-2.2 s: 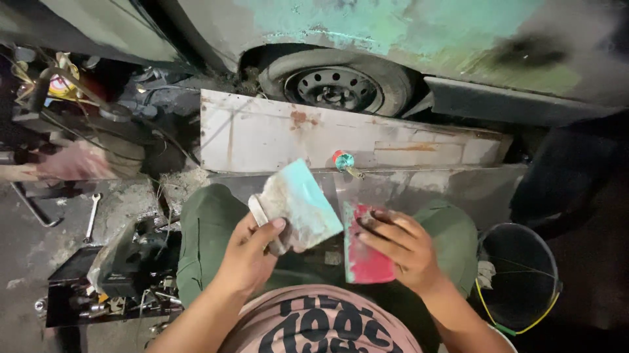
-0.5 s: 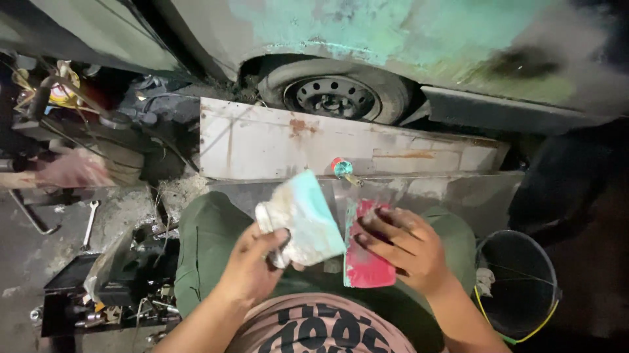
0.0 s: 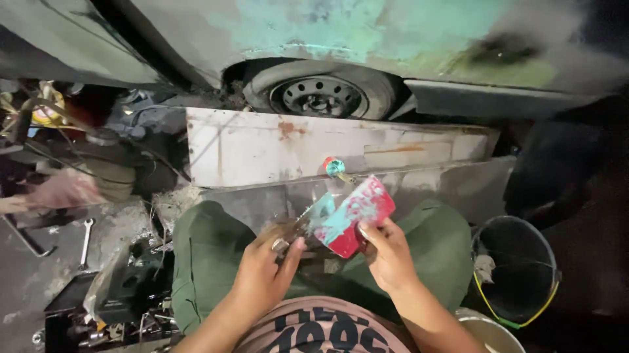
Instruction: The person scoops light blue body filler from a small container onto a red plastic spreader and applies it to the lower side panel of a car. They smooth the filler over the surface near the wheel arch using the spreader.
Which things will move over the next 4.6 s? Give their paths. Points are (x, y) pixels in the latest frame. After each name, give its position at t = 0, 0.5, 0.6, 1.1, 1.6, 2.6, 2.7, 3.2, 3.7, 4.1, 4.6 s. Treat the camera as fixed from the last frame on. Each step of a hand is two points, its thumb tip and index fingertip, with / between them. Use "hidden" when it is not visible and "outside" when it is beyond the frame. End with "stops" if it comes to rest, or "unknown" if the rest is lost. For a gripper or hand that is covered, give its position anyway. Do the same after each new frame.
red plastic spreader: (356, 217) (350, 212) (351, 213) (354, 212) (354, 247) (356, 216) (354, 217) (380, 221) (348, 240) (368, 222) (347, 217)
metal putty scraper: (307, 224) (314, 223) (317, 224) (310, 221) (305, 242) (318, 225) (313, 224) (302, 227) (305, 234) (295, 214) (316, 221)
left hand: (299, 244)/(302, 239) (304, 248)/(311, 221) (298, 247)/(314, 222) (291, 238)/(307, 216) (294, 250)/(300, 244) (284, 247)/(312, 222) (281, 240)/(308, 220) (294, 243)/(288, 254) (300, 246)/(308, 238) (287, 232)/(294, 227) (295, 236)/(311, 223)
right hand: (365, 223)/(362, 222) (357, 220)/(353, 212) (356, 221)/(352, 214) (362, 223)/(361, 226) (341, 255)/(342, 237) (358, 229)/(364, 237) (358, 227)/(364, 237) (376, 232)/(372, 217) (357, 263)/(345, 238) (367, 237)/(367, 228) (347, 223)/(349, 222)

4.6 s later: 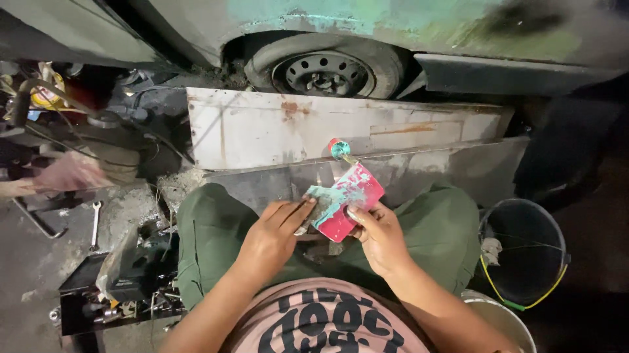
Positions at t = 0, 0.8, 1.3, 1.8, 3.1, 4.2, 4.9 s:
red plastic spreader: (349, 202) (348, 222) (375, 209) (356, 194) (364, 212) (317, 122) outside
metal putty scraper: (316, 206) (303, 223) (295, 202) (319, 204) (292, 203) (244, 163) (210, 66)
left hand: (295, 221)/(312, 207) (300, 229)/(303, 224) (288, 222)/(291, 224) (294, 218)/(313, 200) (275, 219)/(286, 204) (242, 174)/(245, 166) (196, 71)/(205, 76)
right hand: (349, 207)/(351, 207) (355, 240)/(338, 216) (378, 222)/(380, 233) (347, 203)/(350, 203) (368, 220)/(357, 204) (314, 122)/(318, 124) outside

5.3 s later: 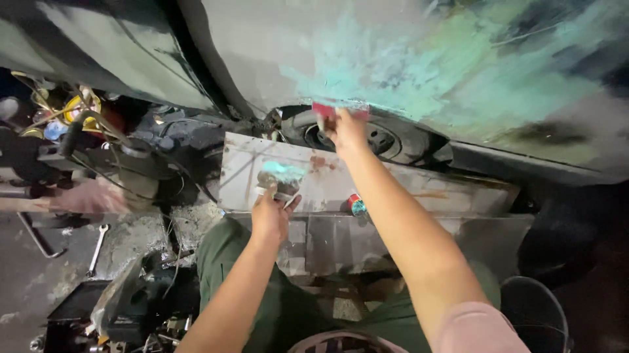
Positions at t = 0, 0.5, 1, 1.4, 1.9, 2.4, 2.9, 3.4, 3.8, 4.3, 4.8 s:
red plastic spreader: (340, 108) (440, 21) (344, 78) (336, 153) (348, 90) (422, 14) (358, 140) (339, 124) (366, 65) (351, 68) (358, 199)
metal putty scraper: (280, 181) (290, 201) (285, 202) (279, 202) (281, 203) (285, 201) (282, 204) stops
left hand: (272, 188)/(278, 186) (283, 205)/(290, 205) (280, 207)/(276, 207) (271, 213)/(269, 212) (278, 214)/(280, 212) (281, 207)/(288, 206) (278, 212)/(274, 210) (278, 207)/(269, 214) (276, 208)/(280, 206) (278, 207)/(277, 208) (279, 212)/(274, 209)
right hand: (336, 107)/(333, 114) (423, 17)/(436, 12) (341, 85)/(331, 71) (336, 156)/(341, 154) (356, 84)/(346, 93) outside (354, 146)/(354, 144) (343, 121)/(351, 121) (381, 56)/(385, 62) (340, 79)/(333, 65) (359, 210)/(359, 206)

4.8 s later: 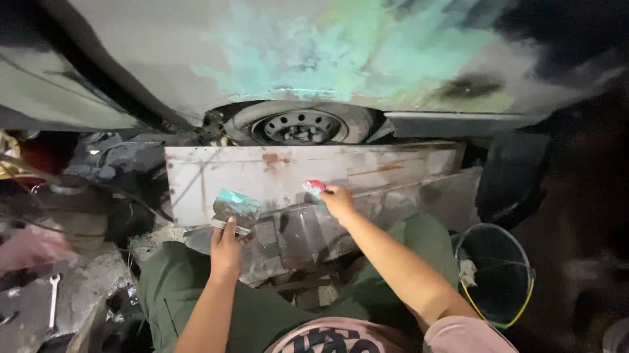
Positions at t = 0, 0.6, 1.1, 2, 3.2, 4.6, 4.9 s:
red plastic spreader: (316, 188) (362, 223) (364, 232) (347, 238) (354, 242) (331, 202) (314, 191)
metal putty scraper: (235, 211) (314, 212) (323, 226) (324, 246) (289, 237) (183, 55) (96, 73)
left hand: (233, 220)/(230, 218) (312, 220)/(299, 212) (317, 250)/(317, 255) (297, 273)/(315, 243) (274, 254)/(281, 246) (177, 49)/(188, 52) (102, 103)/(111, 109)
right hand: (318, 199)/(318, 195) (370, 223)/(368, 216) (372, 233)/(372, 219) (352, 235)/(351, 229) (372, 241)/(357, 234) (336, 204)/(340, 199) (318, 191)/(320, 183)

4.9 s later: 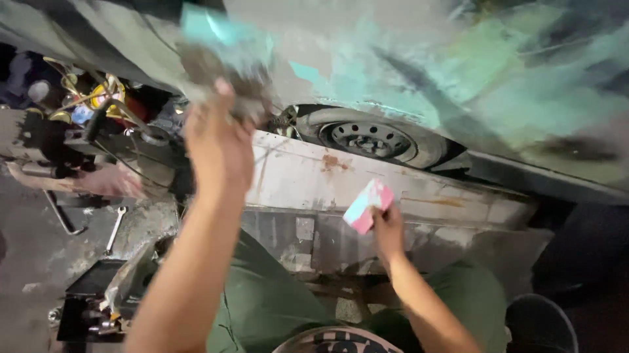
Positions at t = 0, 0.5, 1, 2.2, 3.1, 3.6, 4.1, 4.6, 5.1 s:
red plastic spreader: (368, 206) (299, 57) (315, 132) (303, 15) (322, 125) (324, 63) (346, 5) (304, 78) (319, 140)
metal putty scraper: (226, 61) (280, 186) (264, 188) (269, 191) (263, 181) (261, 190) stops
left hand: (224, 88)/(227, 93) (278, 189)/(283, 192) (262, 198)/(264, 203) (270, 196)/(277, 201) (262, 190)/(267, 192) (261, 195)/(267, 196) (264, 198)/(269, 198) (266, 196)/(271, 198) (265, 191)/(268, 193)
right hand: (371, 207)/(375, 200) (299, 65)/(284, 55) (321, 137)/(321, 133) (337, 44)/(282, 18) (324, 122)/(325, 127) (321, 44)/(312, 51) (344, 18)/outside (299, 91)/(293, 87) (316, 138)/(322, 137)

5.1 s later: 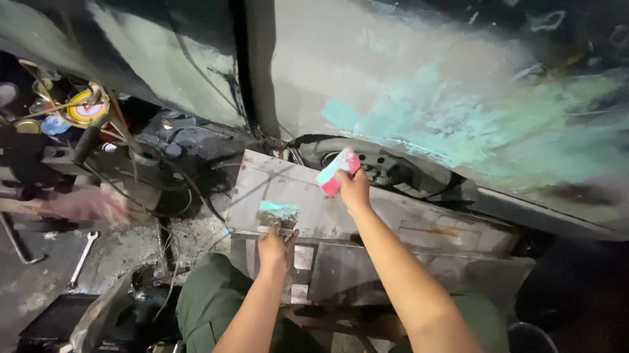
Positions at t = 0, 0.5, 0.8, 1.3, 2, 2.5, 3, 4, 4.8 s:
red plastic spreader: (337, 172) (341, 102) (487, 82) (376, 233) (401, 249) (452, 321) (451, 327) (408, 297) (434, 330)
metal putty scraper: (277, 218) (278, 220) (292, 222) (342, 229) (335, 267) (352, 284) (375, 301) (377, 299) (363, 311)
left hand: (279, 223)/(280, 225) (283, 230)/(286, 228) (285, 237)/(296, 241) (332, 251)/(330, 259) (327, 281)/(327, 270) (331, 298)/(332, 285) (354, 317)/(358, 301) (346, 324)/(373, 302) (347, 330)/(351, 303)
right hand: (335, 169)/(339, 168) (357, 96)/(359, 97) (557, 46)/(564, 54) (381, 228)/(378, 222) (408, 243)/(406, 237) (455, 322)/(442, 309) (434, 320)/(435, 310) (423, 292)/(420, 296) (455, 348)/(428, 319)

